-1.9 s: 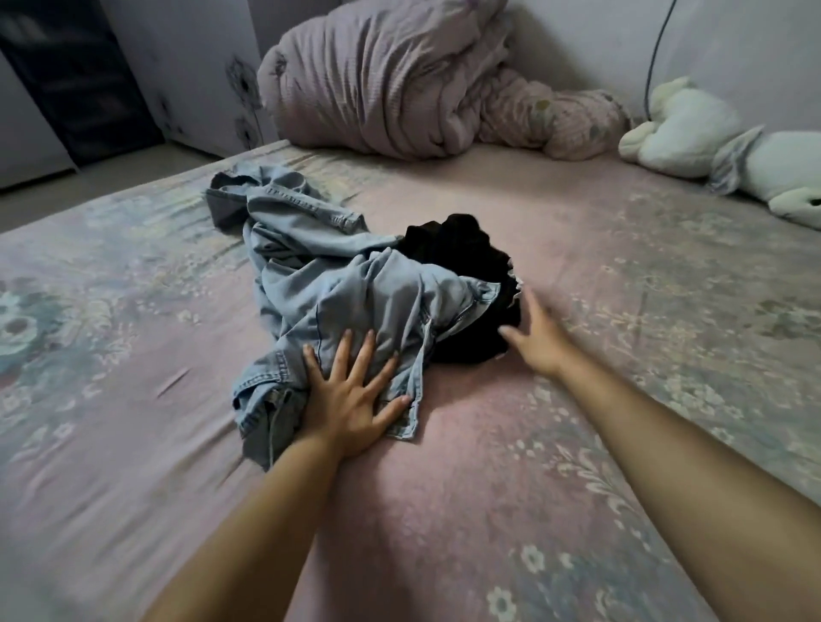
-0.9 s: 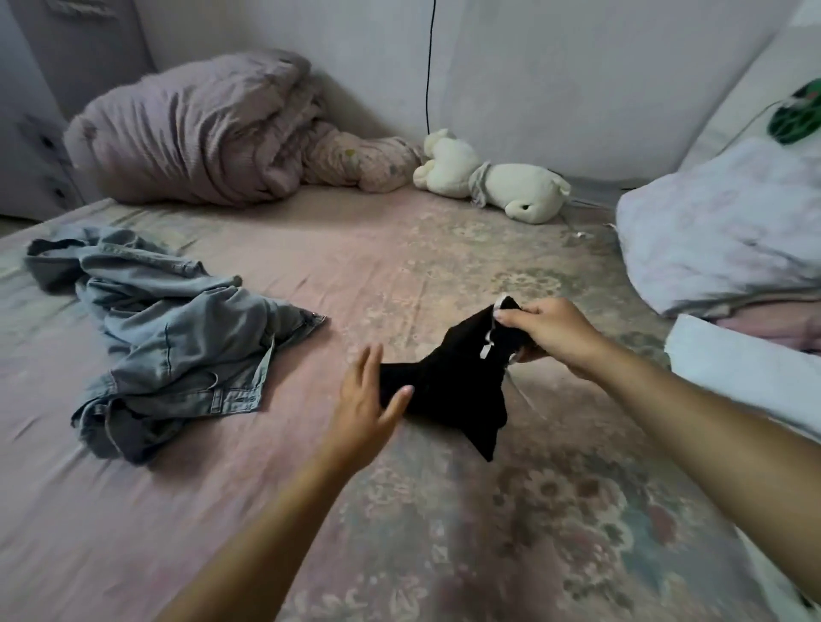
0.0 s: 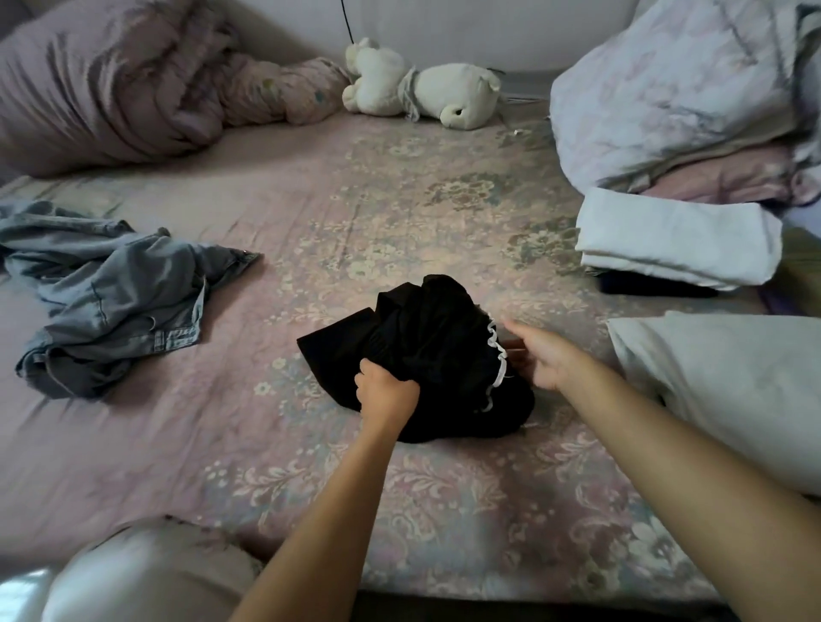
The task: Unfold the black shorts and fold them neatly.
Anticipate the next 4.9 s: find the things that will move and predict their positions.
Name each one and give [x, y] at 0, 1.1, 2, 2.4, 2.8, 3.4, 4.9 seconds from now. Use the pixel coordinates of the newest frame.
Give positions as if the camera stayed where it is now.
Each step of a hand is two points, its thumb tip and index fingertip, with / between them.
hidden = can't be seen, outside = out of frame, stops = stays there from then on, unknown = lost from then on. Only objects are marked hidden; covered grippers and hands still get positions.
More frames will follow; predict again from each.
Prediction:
black drawstring shorts: [430, 357] [401, 242] [414, 302] [425, 274] [409, 244] [400, 98] [436, 306]
left hand: [408, 381]/[371, 364] [252, 183]/[265, 172] [370, 180]/[374, 171] [408, 301]/[381, 273] [307, 283]/[331, 282] outside [236, 83]/[232, 73]
right hand: [498, 319]/[495, 344] [536, 173]/[555, 160] [454, 258]/[459, 262] [481, 147]/[456, 143] [499, 90]/[484, 78] outside [561, 65]/[549, 77]

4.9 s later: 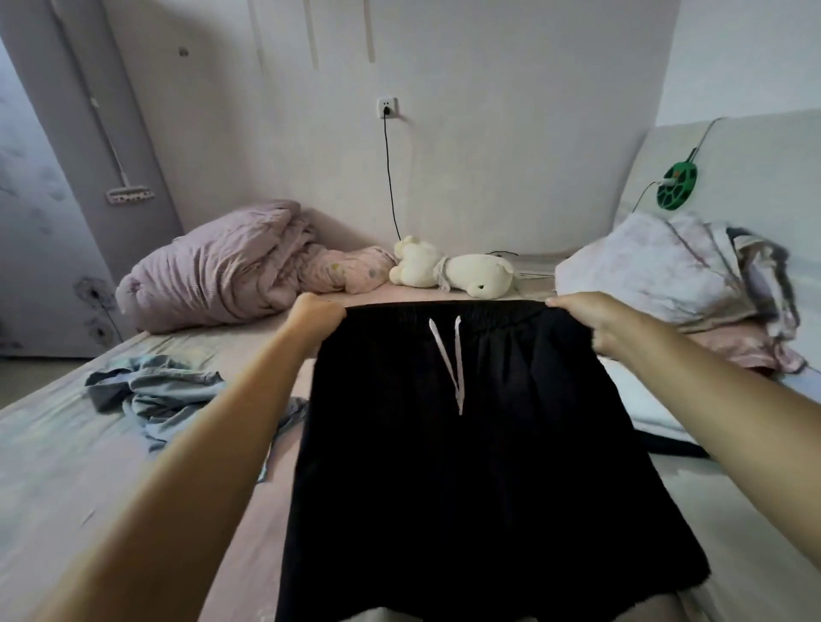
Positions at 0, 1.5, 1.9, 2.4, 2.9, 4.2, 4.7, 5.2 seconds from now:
black drawstring shorts: [468, 462] [450, 437] [382, 387] [351, 362] [427, 526] [457, 549] [433, 532] [439, 521]
left hand: [348, 315]/[350, 314] [417, 330]/[421, 315] [398, 279]/[388, 261] [403, 391]/[411, 375] [551, 569]/[539, 556] [410, 463]/[401, 469] [367, 463]/[365, 443] [397, 502]/[385, 472]
right hand: [538, 309]/[532, 316] [505, 322]/[494, 305] [416, 317]/[400, 243] [439, 349]/[430, 342] [548, 481]/[556, 478] [540, 452]/[543, 447] [507, 440]/[505, 422] [483, 482]/[487, 457]

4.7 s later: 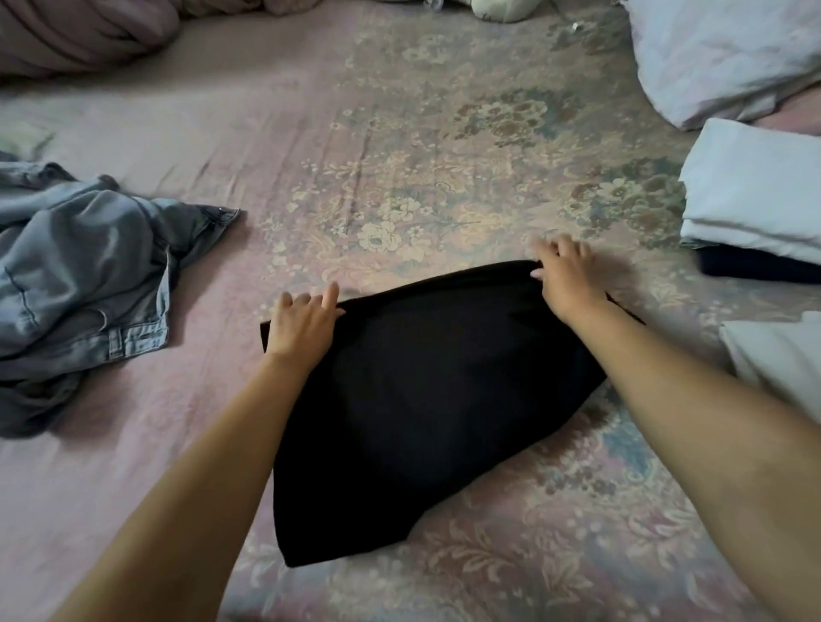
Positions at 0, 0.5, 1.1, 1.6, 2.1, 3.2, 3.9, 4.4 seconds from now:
black drawstring shorts: [430, 391] [440, 386] [439, 394] [437, 383] [435, 383] [575, 503] [570, 436] [566, 430]
left hand: [329, 309]/[322, 278] [378, 369]/[357, 322] [395, 553]/[375, 469] [325, 456]/[319, 477] [331, 458]/[305, 456] outside/[545, 587] [480, 471]/[471, 486] [500, 465]/[500, 427]
right hand: [539, 266]/[538, 239] [507, 335]/[511, 294] [542, 482]/[514, 394] [468, 401]/[483, 403] [373, 522]/[365, 453] outside/[672, 601] [687, 465]/[697, 483] [651, 478]/[643, 446]

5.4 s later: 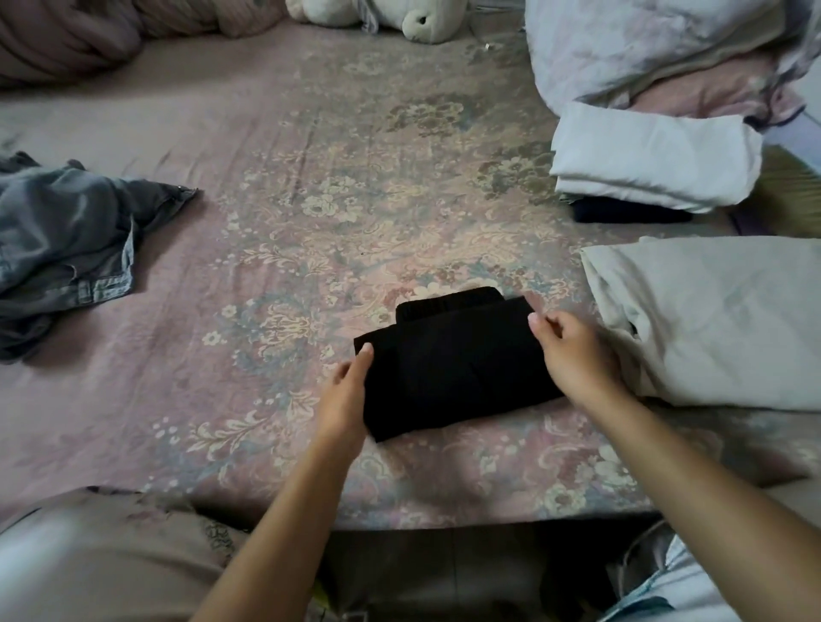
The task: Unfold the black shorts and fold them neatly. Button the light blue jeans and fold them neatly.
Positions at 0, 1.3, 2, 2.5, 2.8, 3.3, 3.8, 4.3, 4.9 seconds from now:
black drawstring shorts: [455, 365] [452, 346] [462, 347] [459, 349] [452, 341] [449, 324] [504, 218] [505, 238] [499, 239]
left hand: [375, 346]/[386, 356] [350, 303]/[358, 338] [447, 322]/[439, 282] [466, 373]/[445, 332] [453, 411]/[444, 334] [408, 387]/[451, 334] [462, 258]/[493, 240] [473, 282]/[497, 242] [214, 323]/[201, 305]
right hand: [533, 312]/[533, 331] [519, 275]/[531, 307] [481, 319]/[486, 282] [470, 357]/[482, 305] [487, 403]/[490, 329] [539, 371]/[492, 332] [588, 244]/[548, 238] [546, 286]/[527, 239] [280, 307]/[286, 273]

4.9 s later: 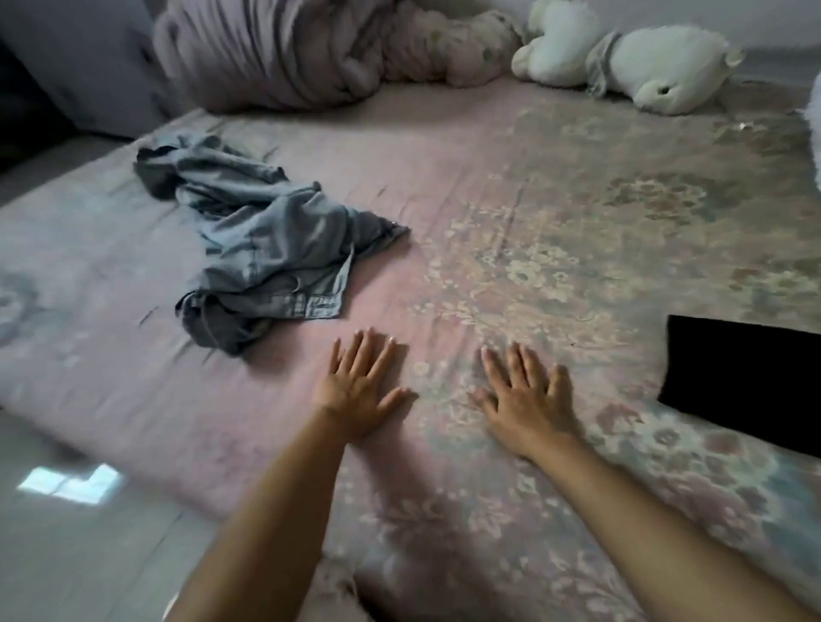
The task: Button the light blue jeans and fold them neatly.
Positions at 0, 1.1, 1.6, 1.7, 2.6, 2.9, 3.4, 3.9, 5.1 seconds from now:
light blue jeans: [263, 244] [290, 268] [383, 334] [393, 346] [382, 135] outside outside outside outside
left hand: [408, 384]/[388, 350] [372, 389]/[374, 346] [407, 425]/[414, 384] [416, 422]/[422, 376] [450, 243]/[425, 208] [475, 86]/[421, 29] outside outside unknown
right hand: [468, 381]/[480, 343] [451, 356]/[443, 337] [577, 480]/[577, 475] [561, 473]/[569, 472] outside unknown

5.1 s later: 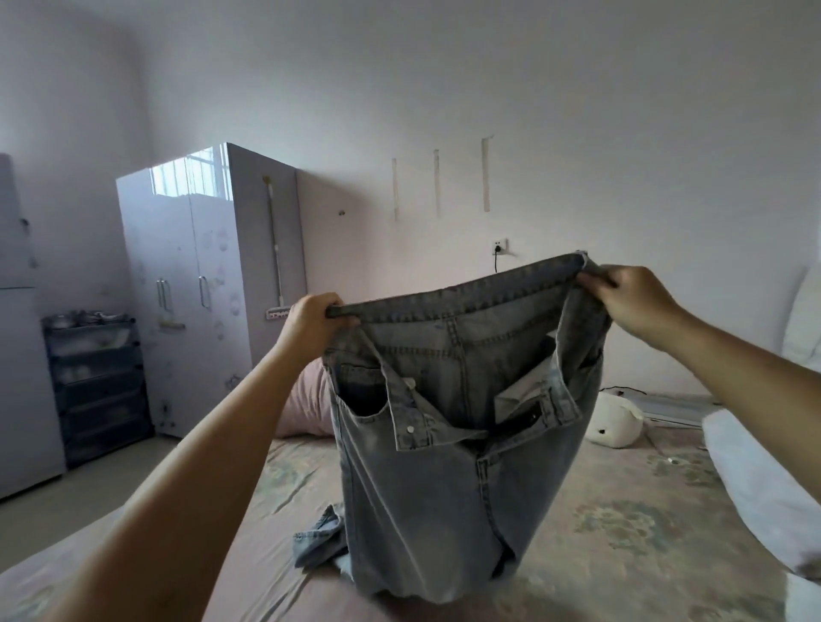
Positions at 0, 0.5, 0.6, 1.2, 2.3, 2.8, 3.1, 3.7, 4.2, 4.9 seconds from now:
light blue jeans: [455, 449] [472, 378] [489, 369] [496, 310] outside outside outside outside stops
left hand: [357, 318]/[341, 320] [381, 226]/[380, 239] [394, 254]/[383, 255] [316, 94]/[310, 102] [435, 586]/[420, 602] outside outside outside outside outside
right hand: [576, 274]/[576, 293] [627, 127]/[622, 153] [638, 101]/[631, 127] outside/[706, 15] outside outside outside outside outside outside

